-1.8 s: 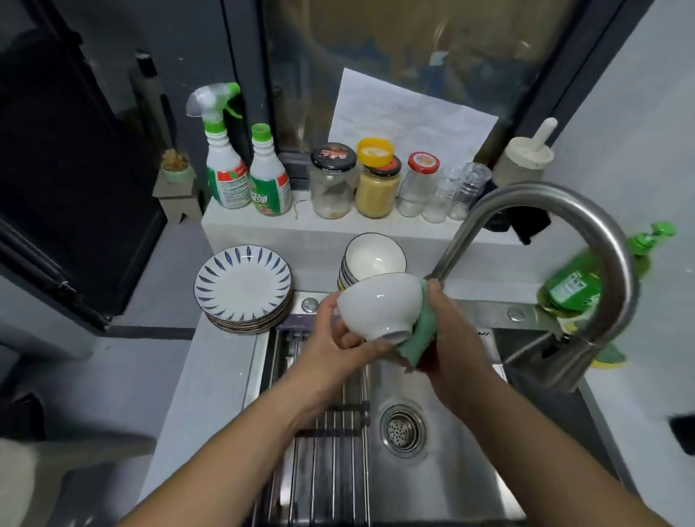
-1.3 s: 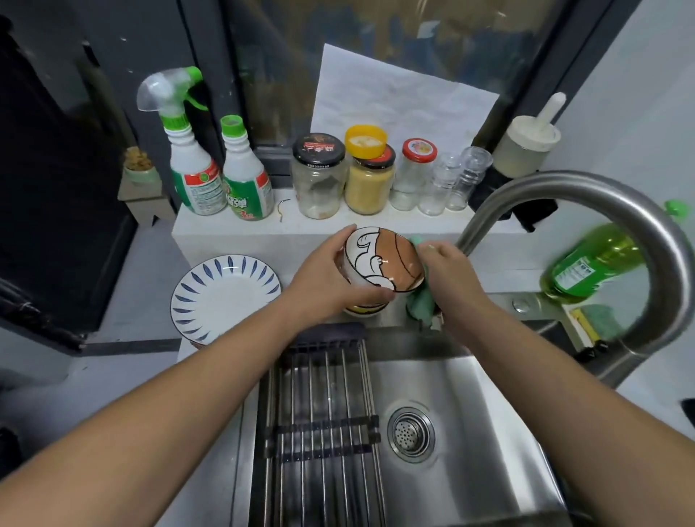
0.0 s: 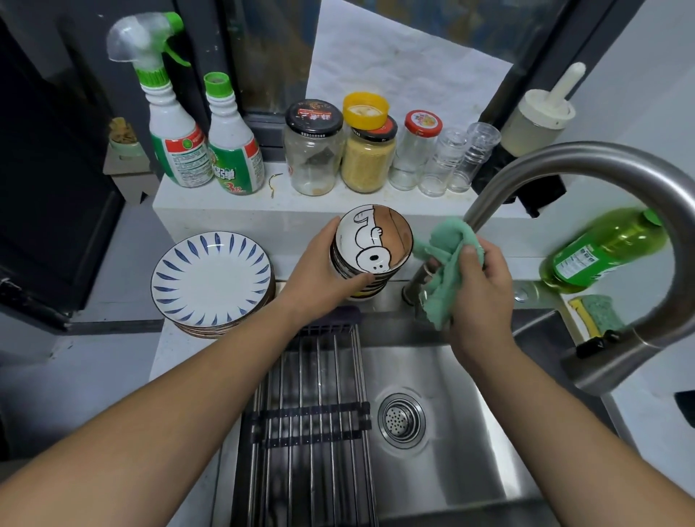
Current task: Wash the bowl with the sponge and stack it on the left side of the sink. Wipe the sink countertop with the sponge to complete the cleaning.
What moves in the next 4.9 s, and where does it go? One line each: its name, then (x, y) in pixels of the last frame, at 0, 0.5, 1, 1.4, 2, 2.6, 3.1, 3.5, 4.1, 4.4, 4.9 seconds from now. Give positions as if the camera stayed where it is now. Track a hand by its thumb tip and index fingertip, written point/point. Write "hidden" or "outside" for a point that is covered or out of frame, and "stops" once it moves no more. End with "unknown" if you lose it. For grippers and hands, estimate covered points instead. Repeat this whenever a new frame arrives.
green and pink sponge cloth: (445, 266) (390, 331) (365, 382) (361, 384) (315, 399) (315, 351) (288, 305) (316, 295) (287, 296) (288, 301) (268, 353)
left hand: (363, 279)/(352, 226) (400, 305)/(395, 314) (371, 375)/(351, 370) (357, 369)/(350, 363) (325, 380)/(300, 357) (258, 346)/(259, 345) (206, 366)/(215, 361) (207, 369)/(217, 358) (271, 393)/(228, 349) (266, 400)/(225, 346) (234, 373)/(220, 350)
right hand: (467, 248)/(456, 240) (442, 285)/(385, 295) (379, 364)/(372, 359) (378, 357)/(372, 359) (330, 363)/(318, 384) (321, 339)/(324, 350) (276, 333)/(289, 302) (291, 329)/(314, 294) (293, 349)/(274, 312) (299, 336)/(282, 306) (280, 353)/(269, 329)

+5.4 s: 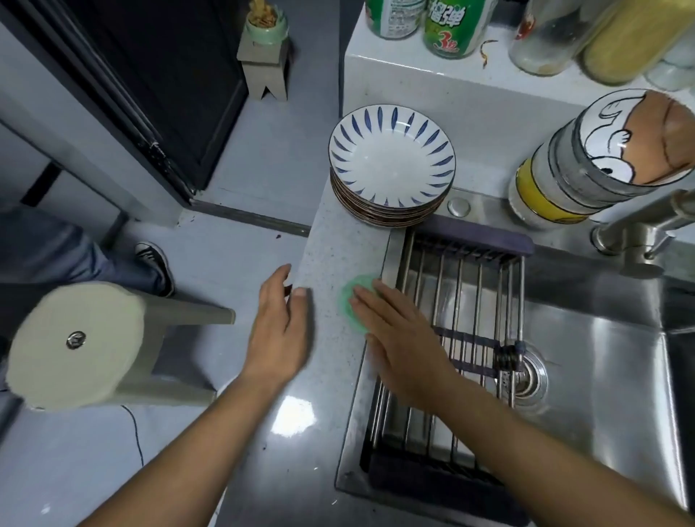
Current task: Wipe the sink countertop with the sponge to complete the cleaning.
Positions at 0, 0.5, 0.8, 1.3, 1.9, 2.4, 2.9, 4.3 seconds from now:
green and pink sponge cloth: (357, 300) (342, 306) (345, 267) (338, 245) (337, 250) (327, 338) (328, 384) outside
left hand: (300, 286)/(291, 266) (296, 287)/(302, 275) (296, 288)/(305, 277) (290, 287)/(300, 268) (288, 284)/(304, 274) (267, 312)/(278, 293) (275, 430)/(268, 397) (258, 465)/(278, 408)
right hand: (373, 335)/(356, 297) (359, 336)/(332, 308) (356, 297)/(339, 262) (329, 282)/(335, 251) (326, 288)/(329, 249) (346, 377)/(317, 343) (366, 409)/(326, 392) outside/(403, 516)

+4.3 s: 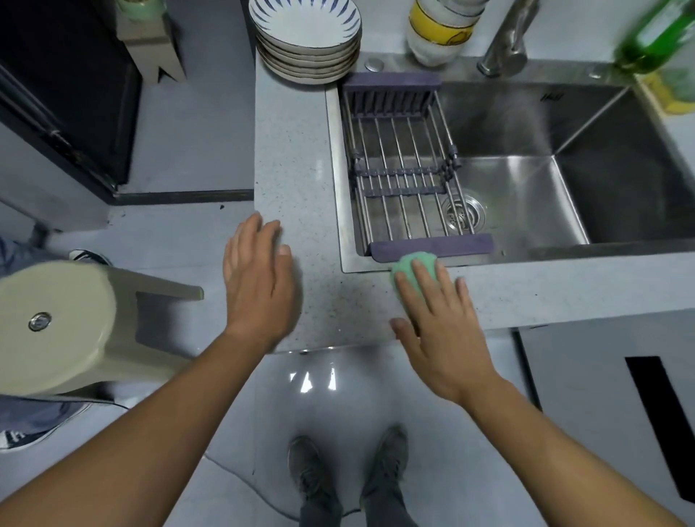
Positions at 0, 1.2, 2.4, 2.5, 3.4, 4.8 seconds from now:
green and pink sponge cloth: (415, 271) (468, 266) (595, 262) (597, 264) (595, 167) (617, 277)
left hand: (276, 245)/(278, 226) (387, 260)/(373, 246) (517, 242)/(492, 230) (528, 240)/(504, 227) (539, 221)/(515, 212) (548, 228)/(519, 220)
right hand: (400, 317)/(403, 274) (450, 313)/(454, 271) (598, 296)/(580, 264) (600, 286)/(587, 255) (594, 144)/(578, 156) (619, 299)/(605, 264)

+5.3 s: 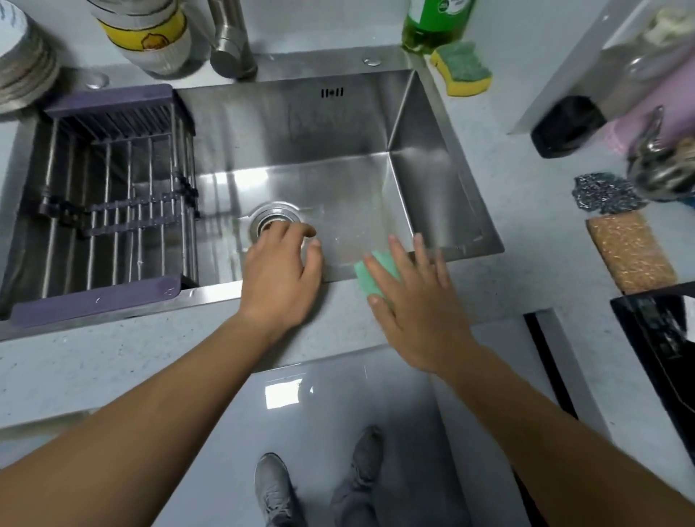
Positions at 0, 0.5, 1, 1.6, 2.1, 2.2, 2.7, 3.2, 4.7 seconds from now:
green and pink sponge cloth: (374, 274) (495, 237) (401, 252) (388, 130) (387, 132) (382, 171) (453, 259) (486, 239) (445, 119)
left hand: (311, 241)/(311, 241) (326, 242)/(319, 244) (330, 242)/(324, 247) (325, 242)/(321, 246) (325, 240)/(321, 242) (324, 240)/(319, 240) (319, 240)/(321, 240) (329, 235)/(328, 241) (326, 134)/(313, 126)
right hand: (375, 294)/(371, 255) (506, 248)/(498, 222) (410, 251)/(399, 248) (366, 129)/(364, 141) (367, 126)/(374, 151) (373, 140)/(373, 168) (450, 280)/(455, 249) (482, 258)/(499, 220) (443, 139)/(455, 123)

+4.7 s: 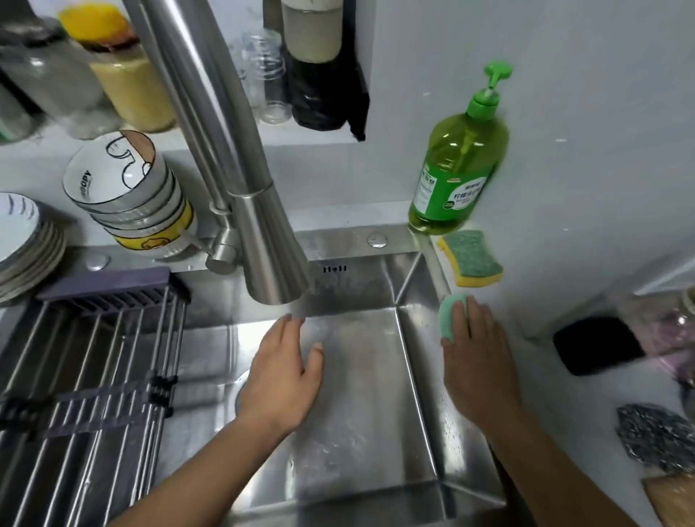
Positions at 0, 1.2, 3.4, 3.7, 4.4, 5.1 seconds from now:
green and pink sponge cloth: (451, 314) (303, 210) hidden (378, 278) (308, 204) (246, 208)
left hand: (316, 343)/(305, 322) (297, 277)/(281, 237) unknown
right hand: (449, 342)/(463, 314) (297, 226)/(291, 206) (361, 268)/(368, 293) (376, 253)/(373, 265) (300, 217)/(294, 222) (263, 224)/(244, 225)

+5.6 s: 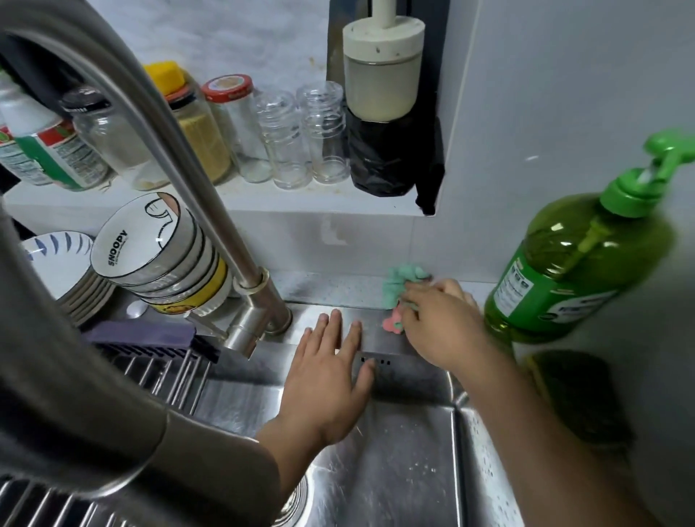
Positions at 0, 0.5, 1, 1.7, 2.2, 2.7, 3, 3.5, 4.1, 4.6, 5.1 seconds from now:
green and pink sponge cloth: (402, 289) (439, 305) (430, 340) (421, 501) (421, 425) (421, 370) outside outside outside outside outside
left hand: (371, 358)/(358, 312) (385, 354)/(361, 336) (380, 358)/(361, 322) (368, 502)/(377, 479) unknown
right hand: (404, 301)/(400, 303) (432, 328)/(437, 287) (443, 369)/(431, 345) (421, 468)/(412, 471) (303, 367)/(330, 330) (431, 369)/(417, 355) outside/(467, 526) outside outside outside outside

